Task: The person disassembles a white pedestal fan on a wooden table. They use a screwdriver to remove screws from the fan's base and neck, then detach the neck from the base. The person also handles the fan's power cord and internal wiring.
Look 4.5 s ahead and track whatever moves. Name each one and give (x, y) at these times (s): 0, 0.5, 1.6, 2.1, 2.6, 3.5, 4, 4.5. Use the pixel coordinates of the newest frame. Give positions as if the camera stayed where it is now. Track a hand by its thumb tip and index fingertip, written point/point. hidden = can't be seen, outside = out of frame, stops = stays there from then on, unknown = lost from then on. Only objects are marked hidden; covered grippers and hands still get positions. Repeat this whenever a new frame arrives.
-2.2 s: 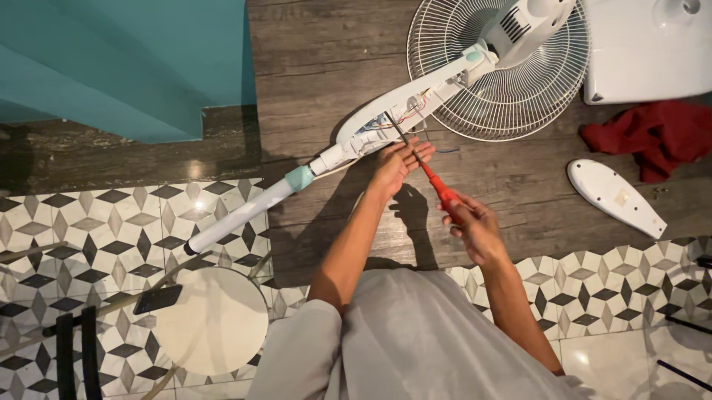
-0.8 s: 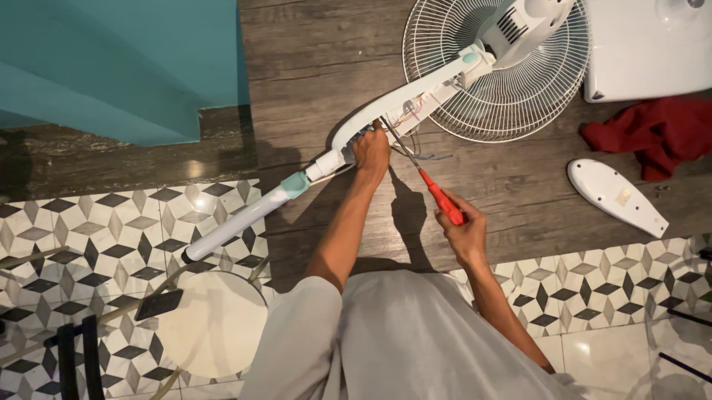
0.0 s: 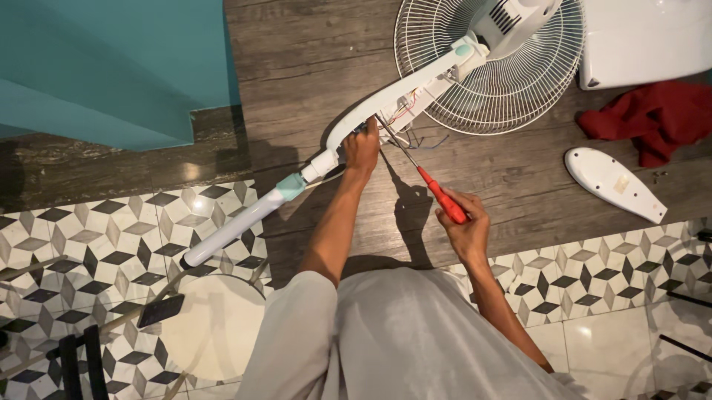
left hand: (370, 130)/(369, 114) (378, 133)/(375, 113) (381, 121)/(380, 100) (382, 117)/(382, 105) (381, 116)/(381, 106) (379, 115)/(379, 101) stops
right hand: (438, 210)/(446, 189) (441, 200)/(437, 199) stops

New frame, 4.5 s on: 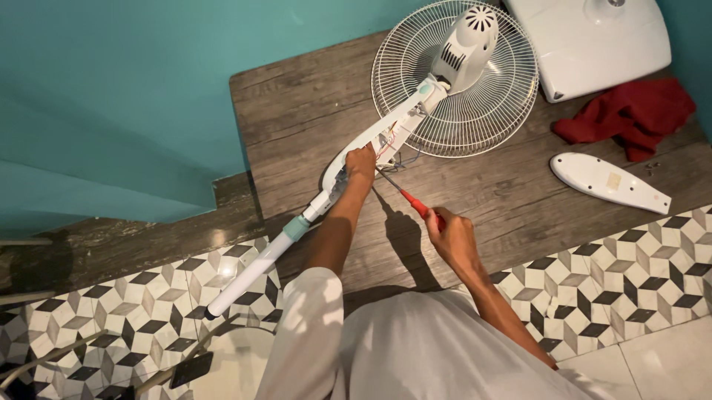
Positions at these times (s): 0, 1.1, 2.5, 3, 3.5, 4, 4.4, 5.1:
red-handled screwdriver: (407, 197) (421, 197) (520, 183) (631, 187) (691, 186) (681, 209) (650, 193) (633, 215)
white fan head with grille and neck: (426, 100) (424, 96) (449, 106) stops
left hand: (367, 151)/(365, 142) (364, 160)/(366, 155) (473, 210)/(475, 198) (594, 212)/(602, 203) (654, 206)/(663, 179) (597, 228)/(604, 209) (560, 237)/(575, 217) (560, 246)/(567, 225)
right hand: (428, 213)/(430, 212) (444, 228)/(440, 208) (479, 207)/(493, 217) (585, 215)/(600, 222) (642, 210)/(656, 219) (648, 222)/(657, 232) (637, 213)/(641, 214) (616, 234)/(620, 235)

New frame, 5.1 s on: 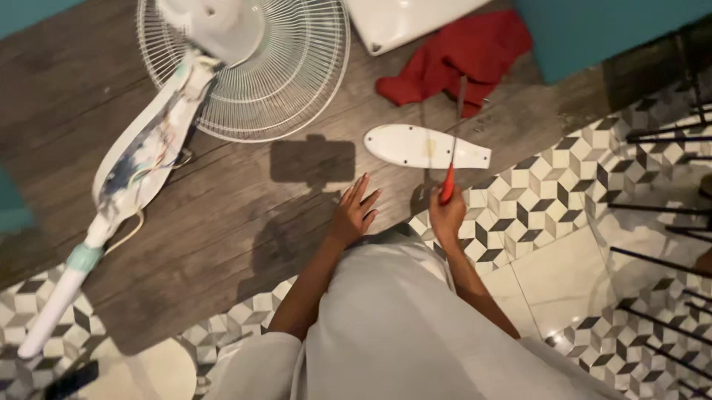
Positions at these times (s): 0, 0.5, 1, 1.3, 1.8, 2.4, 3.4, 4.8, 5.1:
red-handled screwdriver: (452, 164) (291, 183) (182, 222) (150, 234) (121, 240) (120, 233) (90, 222) (81, 232) (77, 234)
white fan head with grille and neck: (192, 83) (192, 83) (186, 68) (202, 57) (207, 60) (205, 56) (203, 54) (176, 64) (179, 64)
white fan pole with mint collar: (60, 300) (60, 300) (59, 287) (77, 280) (85, 283) (85, 282) (87, 283) (60, 291) (62, 290)
left hand: (377, 213)/(379, 191) (250, 216)/(257, 217) (126, 198)/(85, 182) (136, 187)/(107, 166) (148, 187)/(118, 165) (151, 183)/(115, 162) (150, 183)/(116, 165) (120, 194)/(90, 174) (119, 193)/(93, 175)
right hand: (435, 188)/(441, 187) (316, 215)/(313, 193) (213, 243)/(200, 223) (182, 258)/(172, 237) (152, 263)/(144, 242) (151, 256)/(143, 237) (111, 235)/(113, 227) (119, 245)/(103, 233) (99, 259)/(99, 228)

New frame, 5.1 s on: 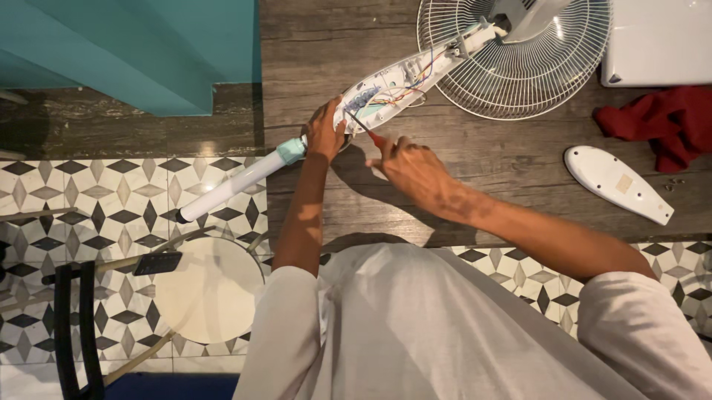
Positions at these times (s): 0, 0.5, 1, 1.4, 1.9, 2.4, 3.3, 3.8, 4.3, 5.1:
red-handled screwdriver: (374, 137) (370, 130) (364, 129) (359, 128) (365, 131) (373, 134) (386, 146) stops
left hand: (343, 121)/(338, 96) (344, 122)/(343, 112) (347, 127)/(341, 119) (345, 129)/(340, 115) (348, 123)/(344, 115) (348, 123)/(344, 118) (353, 122)/(345, 112) stops
right hand: (380, 166)/(390, 141) (386, 154)/(390, 132) (379, 125)/(379, 119) (380, 141)/(364, 126) (373, 166)/(380, 134) (385, 162)/(395, 147) (401, 174)/(402, 155) (401, 168)/(403, 155) (402, 166)/(399, 151) (404, 165)/(410, 157)

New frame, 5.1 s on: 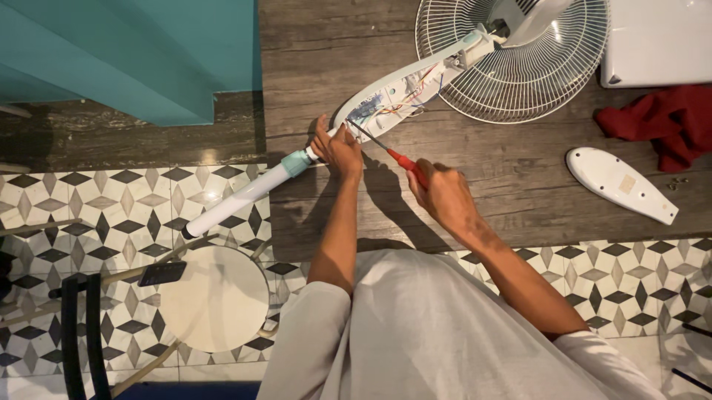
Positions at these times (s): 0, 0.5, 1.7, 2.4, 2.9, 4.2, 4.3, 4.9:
red-handled screwdriver: (393, 153) (393, 152) (422, 174) (458, 188) (470, 191) (473, 179) stops
white fan head with grille and neck: (466, 53) (465, 54) (462, 58) (461, 69) stops
left hand: (350, 130)/(346, 122) (350, 129)/(347, 123) (354, 130)/(349, 127) (456, 191)/(453, 187) (516, 207)/(513, 204) (563, 237)/(560, 235) (563, 236)/(562, 233) (451, 206)/(449, 203)
right hand: (410, 175)/(415, 167) (412, 173)/(409, 159) (451, 202)/(446, 188) (495, 210)/(503, 195) (535, 212)/(536, 200) (655, 219)/(658, 215) (647, 218)/(649, 213) (492, 205)/(491, 197)

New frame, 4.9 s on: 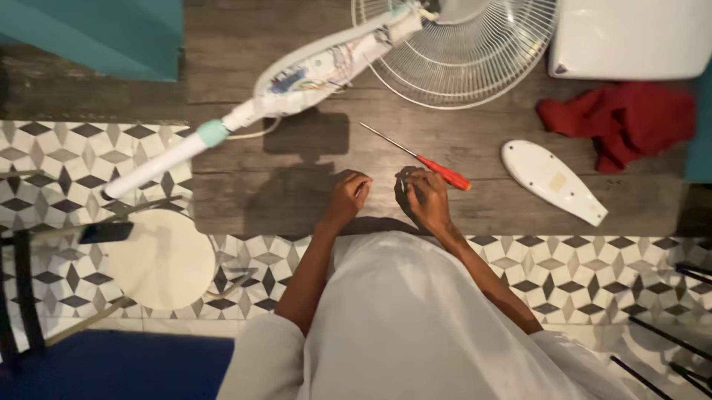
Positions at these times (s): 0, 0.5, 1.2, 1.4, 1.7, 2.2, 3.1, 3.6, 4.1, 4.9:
white fan head with grille and neck: (397, 29) (361, 25) (364, 24) (357, 22) (340, 9) (338, 23) (316, 23) (320, 28) (323, 28) (324, 8)
white fan pole with mint collar: (166, 161) (135, 157) (174, 195) (188, 211) (218, 231) (222, 230) (235, 231) (224, 239) (231, 250) (210, 230)
white power cord: (258, 134) (258, 134) (176, 147) (81, 147) stops
left hand: (367, 186)/(367, 182) (212, 140)/(195, 127) (231, 167)/(211, 150) (242, 179)/(220, 164) (264, 189)/(242, 174) (262, 190)/(244, 178) (254, 192)/(258, 190) (256, 197)/(248, 185) (262, 214)/(258, 206) (230, 188)/(229, 182)
right hand: (409, 187)/(408, 179) (317, 177)/(315, 168) (271, 138)/(273, 136) (255, 144)/(275, 141) (254, 135)/(279, 121) (272, 122)/(285, 123) (275, 123)/(285, 126) (273, 122)/(286, 123) (286, 117)/(305, 110) (276, 159)/(292, 134)

